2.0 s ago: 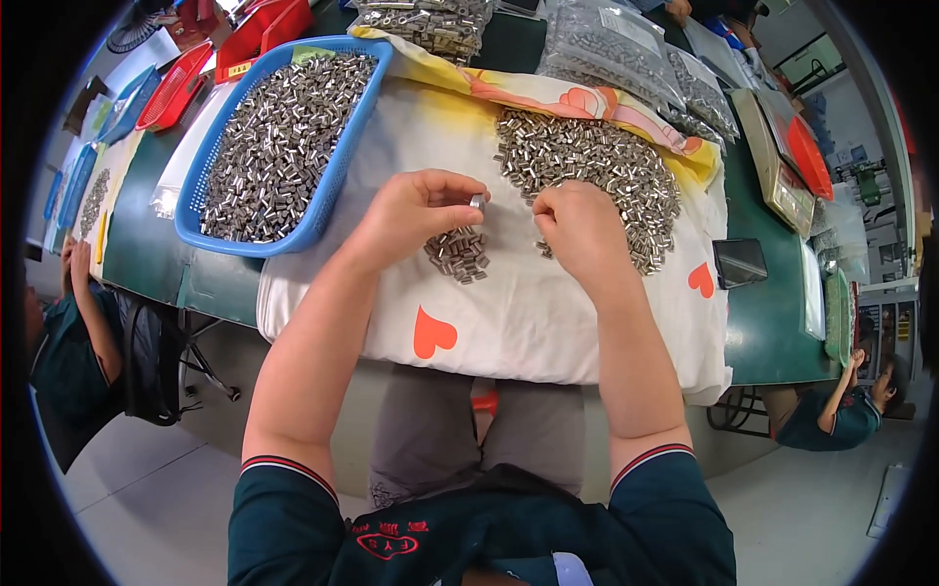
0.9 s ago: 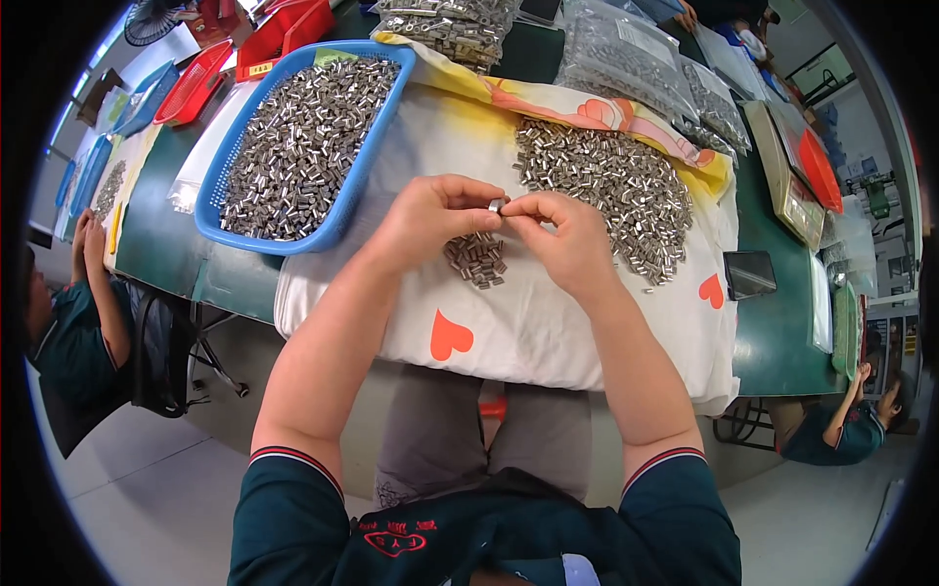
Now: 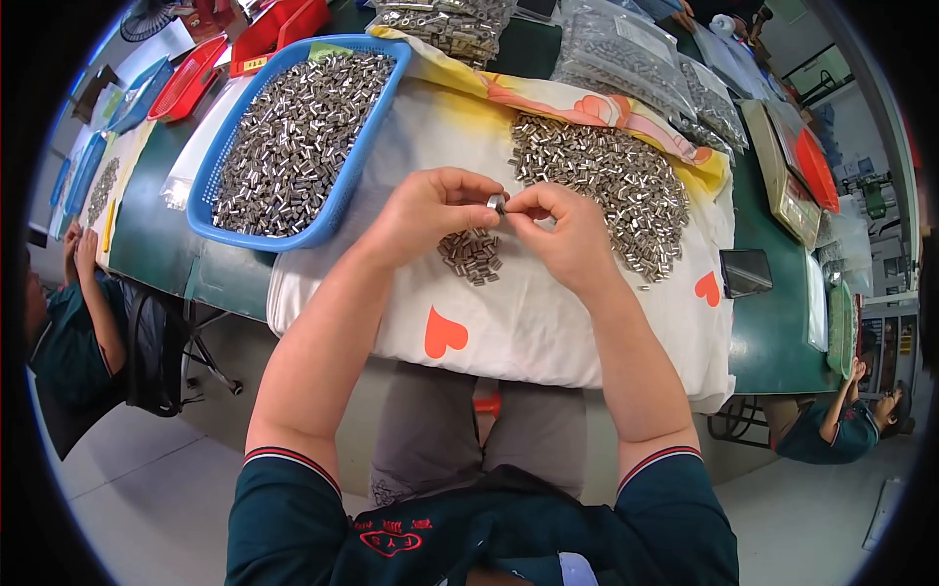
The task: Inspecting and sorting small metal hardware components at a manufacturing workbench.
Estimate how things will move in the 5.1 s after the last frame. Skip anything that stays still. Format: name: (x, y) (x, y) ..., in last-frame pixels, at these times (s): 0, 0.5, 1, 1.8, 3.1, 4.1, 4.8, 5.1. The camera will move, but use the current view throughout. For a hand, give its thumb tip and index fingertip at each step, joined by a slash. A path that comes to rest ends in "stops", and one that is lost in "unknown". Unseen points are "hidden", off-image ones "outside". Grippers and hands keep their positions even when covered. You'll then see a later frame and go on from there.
small metal sleeve: hidden hidden hidden hidden hidden (545, 200) (503, 205) (501, 209)
right hand: (516, 216)/(516, 210) (514, 221)/(513, 211) (539, 205)/(538, 202) (510, 213)/(508, 202) (521, 209)/(513, 198) (556, 198)/(557, 191) (515, 216)/(514, 206) (512, 216)/(512, 208)

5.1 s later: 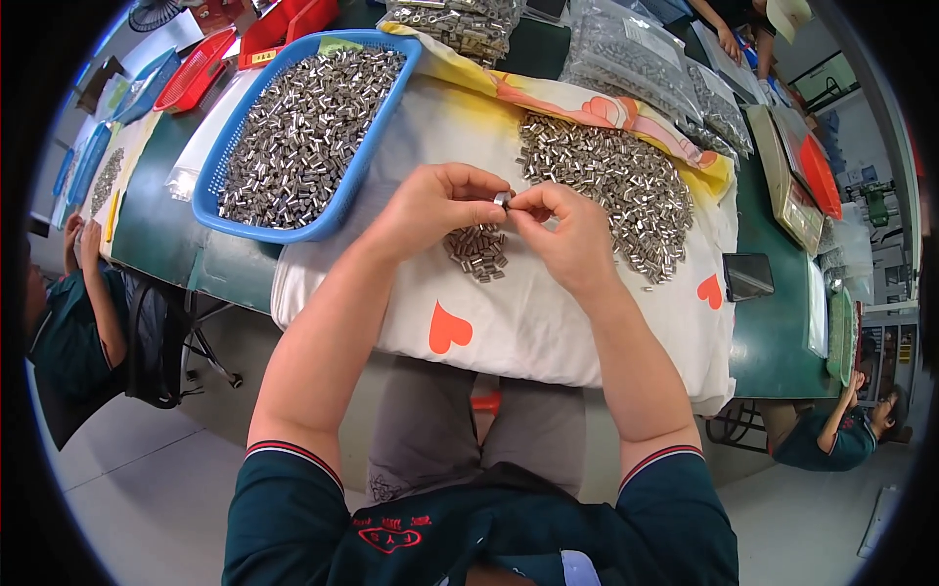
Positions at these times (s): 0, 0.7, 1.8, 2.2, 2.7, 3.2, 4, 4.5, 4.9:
right hand: (519, 214)/(518, 206) (514, 208)/(516, 204) (561, 241)/(568, 235) (560, 243)/(558, 236) (515, 210)/(513, 206) (511, 211)/(512, 206) (550, 216)/(552, 213) (519, 211)/(519, 202) (518, 212)/(519, 208)

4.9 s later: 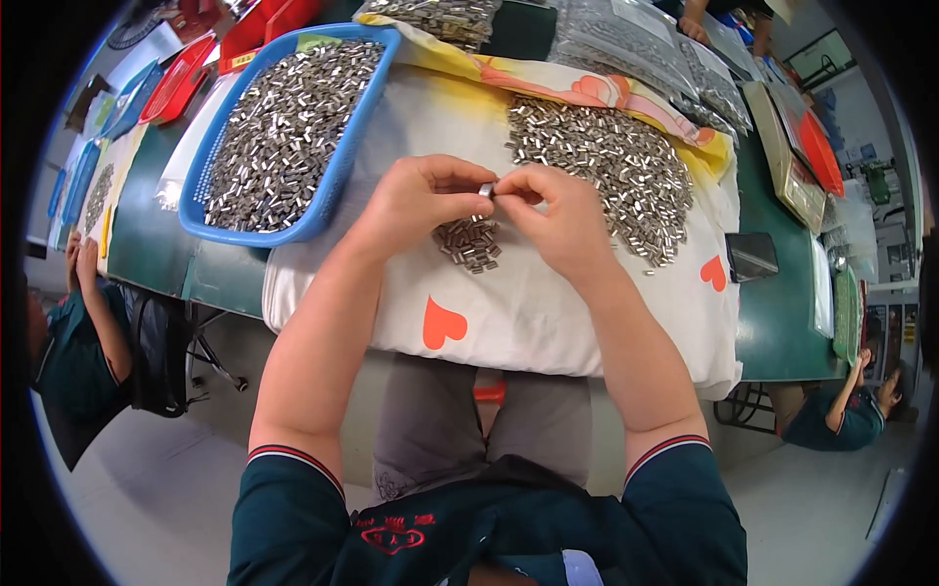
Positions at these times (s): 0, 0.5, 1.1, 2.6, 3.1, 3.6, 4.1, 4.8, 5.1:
round metal ring gauge: (486, 192) (484, 186) (483, 182) (486, 186) (479, 180) (476, 186) (478, 188) (429, 156) (426, 161)
left hand: (484, 204)/(488, 180) (482, 199)/(486, 178) (483, 194)/(486, 171) (483, 196)/(485, 177) (472, 188)/(480, 167) (469, 196)/(477, 172) (474, 199)/(481, 173) (404, 150)/(422, 138) (401, 153)/(422, 144)
right hand: (507, 199)/(508, 195) (530, 184)/(531, 182) (506, 190)/(506, 177) (505, 197)/(509, 193) (506, 196)/(510, 189) (502, 200)/(507, 198) (504, 202)/(505, 193) (512, 182)/(509, 173) (495, 201)/(495, 156)

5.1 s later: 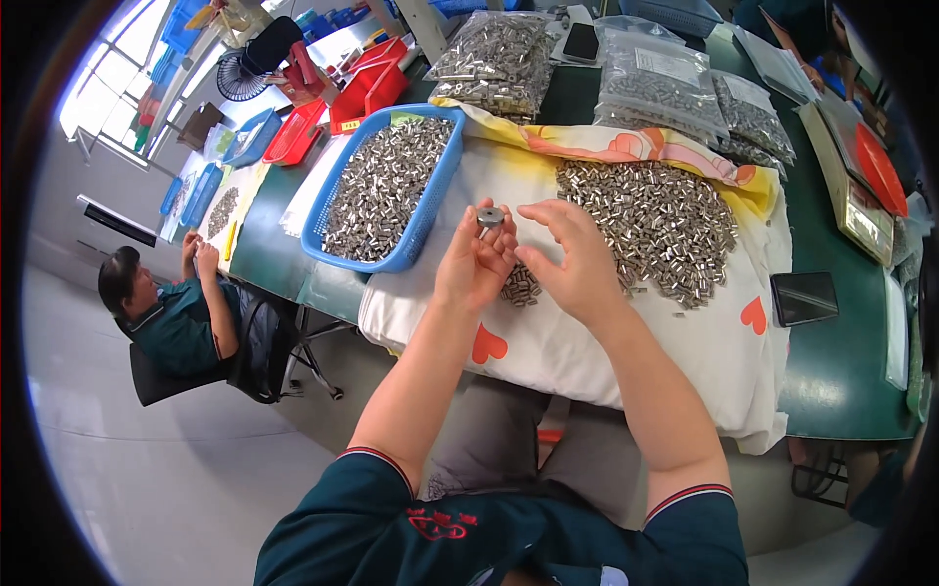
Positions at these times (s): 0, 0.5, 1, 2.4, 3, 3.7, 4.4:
round metal ring gauge: (490, 217) (522, 238) (523, 196) (518, 206) stops
small bunch of metal sleeves: (521, 284) (521, 284) (521, 284) (493, 279) (538, 313) (535, 325) (534, 330)
left hand: (467, 210)/(486, 203) (498, 223)/(520, 228) (498, 208)/(509, 206) (475, 391)/(475, 381) (527, 370)/(542, 373) (546, 354)/(576, 361) (547, 355)/(573, 357)
right hand: (532, 248)/(529, 213) (523, 253)/(510, 219) (509, 214)/(518, 188) (492, 277)/(497, 262) (554, 282)/(559, 264) (537, 325)/(544, 308) (529, 330)/(542, 317)

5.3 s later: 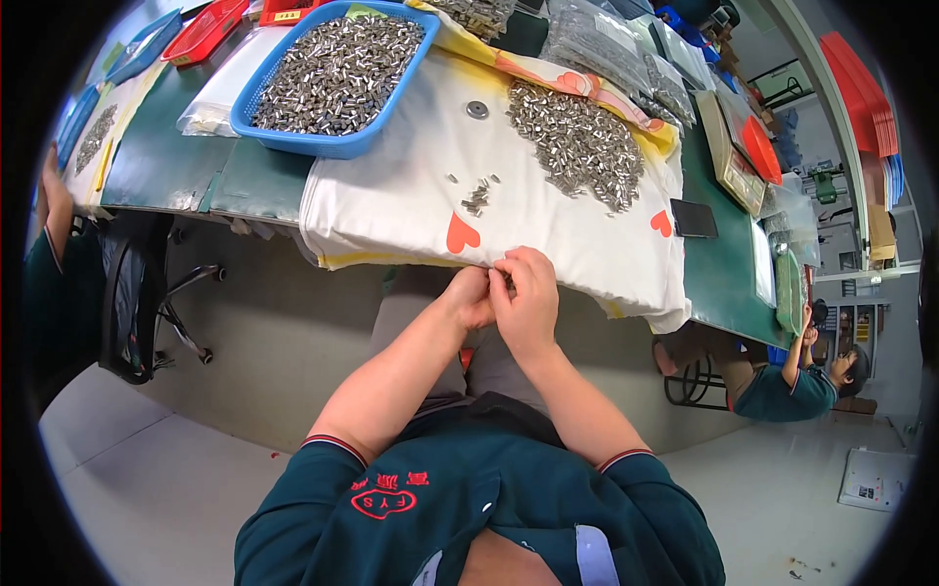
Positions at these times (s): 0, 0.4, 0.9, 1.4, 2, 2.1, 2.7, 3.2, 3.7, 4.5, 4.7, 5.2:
small bunch of metal sleeves: (488, 268) (487, 285) (474, 286) (464, 284) (415, 289) (405, 290) (338, 299) hidden hidden hidden hidden hidden
left hand: (497, 256)/(522, 257) (489, 259)/(515, 261) (471, 264)/(492, 265) (464, 260)/(487, 256) (467, 254)/(490, 258) (465, 256)/(489, 259) (327, 260)/(332, 270) (317, 23)/(316, 40) (331, 80)/(332, 69) (142, 302)/(140, 296) (232, 312)/(230, 296) (631, 328)/(646, 302)
right hand: (499, 275)/(503, 268) (505, 269)/(506, 255) (448, 181)/(457, 175) (457, 204)/(463, 202) (468, 273)/(471, 268) (467, 293)/(469, 285) (589, 327)/(592, 319) (634, 338)/(635, 330) (633, 343)/(633, 337) (639, 361)/(642, 355) (640, 336)/(641, 330) (496, 184)/(497, 166)

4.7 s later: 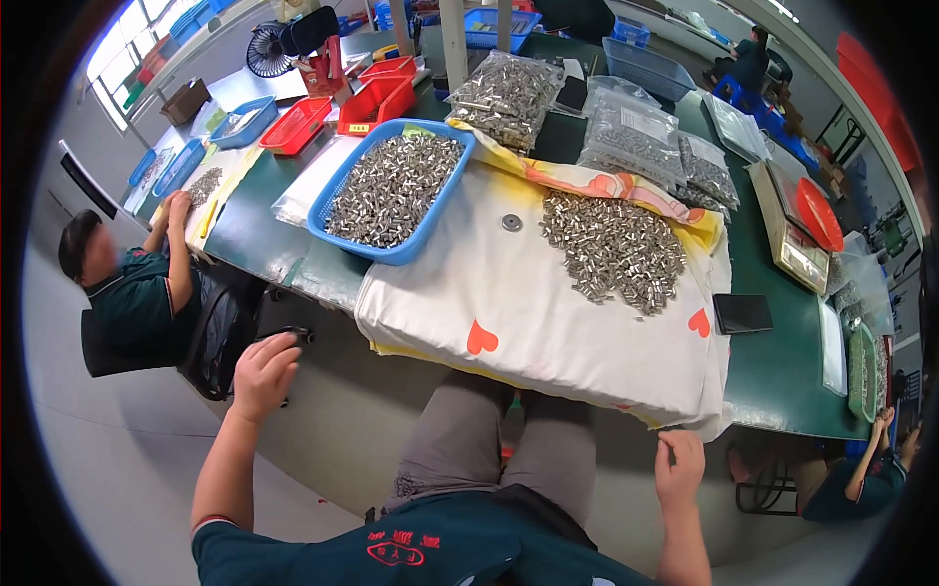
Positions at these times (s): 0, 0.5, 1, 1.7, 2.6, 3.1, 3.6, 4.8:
round metal ring gauge: (512, 223) (512, 223) (509, 234) (514, 227) (544, 228) (545, 241) (546, 240) (537, 231)
left hand: (294, 363)/(295, 352) (606, 429)/(628, 404) (515, 240)/(516, 227) (515, 233)/(521, 222) (539, 221)/(548, 216) (539, 241)/(551, 230) (541, 241)/(553, 230) (530, 227)/(541, 221)
right hand: (668, 442)/(669, 435) (516, 293)/(512, 276) (606, 274)/(612, 269) (575, 277)/(575, 274) (568, 251)/(569, 248) (558, 247)/(558, 241) (556, 245)/(557, 239) (560, 253)/(558, 252)

